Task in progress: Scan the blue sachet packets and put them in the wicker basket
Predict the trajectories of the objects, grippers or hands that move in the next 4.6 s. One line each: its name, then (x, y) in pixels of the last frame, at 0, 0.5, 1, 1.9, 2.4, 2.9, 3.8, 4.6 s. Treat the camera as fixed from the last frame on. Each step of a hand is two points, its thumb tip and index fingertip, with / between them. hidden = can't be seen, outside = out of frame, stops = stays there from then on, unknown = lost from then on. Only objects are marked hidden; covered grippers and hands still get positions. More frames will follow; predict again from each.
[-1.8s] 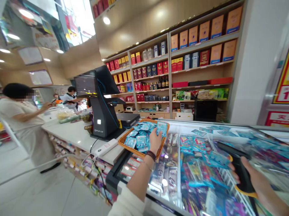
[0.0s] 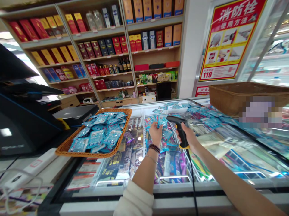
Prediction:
blue sachet packet: (162, 122) (161, 121) (161, 122) (159, 119) (122, 116) (116, 121) hidden hidden
left hand: (162, 125)/(159, 123) (161, 125)/(159, 124) (161, 125)/(159, 124) (158, 124)/(156, 123) (121, 121)/(119, 119) (115, 127)/(116, 119) (162, 125)/(159, 125) (160, 124)/(157, 125)
right hand: (179, 122)/(178, 132) (179, 123)/(177, 133) (179, 123)/(177, 133) (178, 124)/(178, 132) (180, 124)/(182, 130) (183, 123)/(185, 131) (179, 123)/(178, 133) (178, 125)/(176, 133)

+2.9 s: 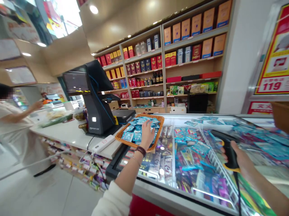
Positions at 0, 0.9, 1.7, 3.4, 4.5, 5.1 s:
black and yellow barcode scanner: (228, 148) (220, 147) (219, 147) (223, 144) (228, 143) (212, 147)
blue sachet packet: hidden (195, 134) (193, 133) (152, 122) hidden hidden
blue sachet packet: hidden hidden hidden hidden (192, 132) (183, 133)
left hand: (153, 129)/(154, 123) (198, 137)/(194, 137) (195, 136)/(190, 136) (154, 126)/(151, 118) (194, 134)/(194, 130) (184, 135)/(180, 132)
right hand: (226, 139)/(227, 148) (219, 138)/(218, 149) (219, 139)/(215, 149) (220, 135)/(221, 145) (227, 135)/(221, 142) (210, 139)/(207, 148)

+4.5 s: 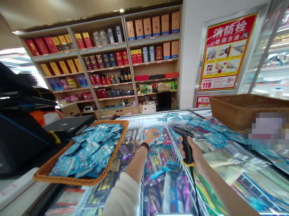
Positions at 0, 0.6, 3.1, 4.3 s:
black and yellow barcode scanner: (186, 143) (173, 152) (198, 140) (164, 150)
blue sachet packet: (158, 133) (148, 138) hidden hidden
left hand: (159, 135)/(159, 131) (148, 141)/(145, 138) (152, 130)/(149, 121) (143, 141)/(141, 139)
right hand: (184, 135)/(181, 142) (170, 145)/(169, 153) (196, 131)/(194, 139) (160, 146)/(163, 153)

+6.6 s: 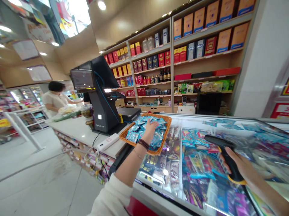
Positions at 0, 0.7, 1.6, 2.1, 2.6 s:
black and yellow barcode scanner: (226, 154) (280, 152) (271, 152) (238, 150) (220, 148)
blue sachet packet: hidden hidden (224, 134) (197, 135) (190, 137)
left hand: (158, 121)/(152, 116) (224, 132)/(216, 124) (236, 140)/(232, 135) (195, 139)/(196, 132) (188, 136)/(184, 135)
right hand: (220, 147)/(226, 158) (279, 141)/(269, 149) (273, 143)/(262, 153) (237, 141)/(234, 152) (219, 141)/(215, 151)

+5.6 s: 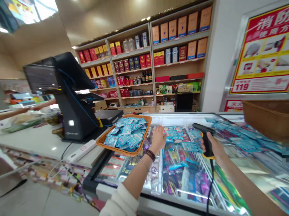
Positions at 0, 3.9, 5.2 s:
black and yellow barcode scanner: (205, 137) (207, 141) (197, 143)
blue sachet packet: hidden (183, 138) (174, 129)
left hand: (164, 133)/(166, 127) (187, 138)/(181, 137) (174, 129)/(172, 131)
right hand: (205, 131)/(204, 139) (205, 132)/(204, 142) (194, 136)/(195, 145)

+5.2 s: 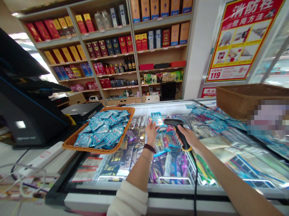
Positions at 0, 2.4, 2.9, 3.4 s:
black and yellow barcode scanner: (178, 131) (177, 131) (169, 127) (183, 124)
blue sachet packet: (157, 119) (152, 120) (110, 113) (113, 116)
left hand: (157, 119)/(155, 121) (152, 118)/(150, 121) (113, 112)/(110, 115) (115, 118)/(115, 117)
right hand: (175, 125)/(176, 133) (174, 125)/(177, 135) (166, 122)/(170, 131) (180, 120)/(183, 126)

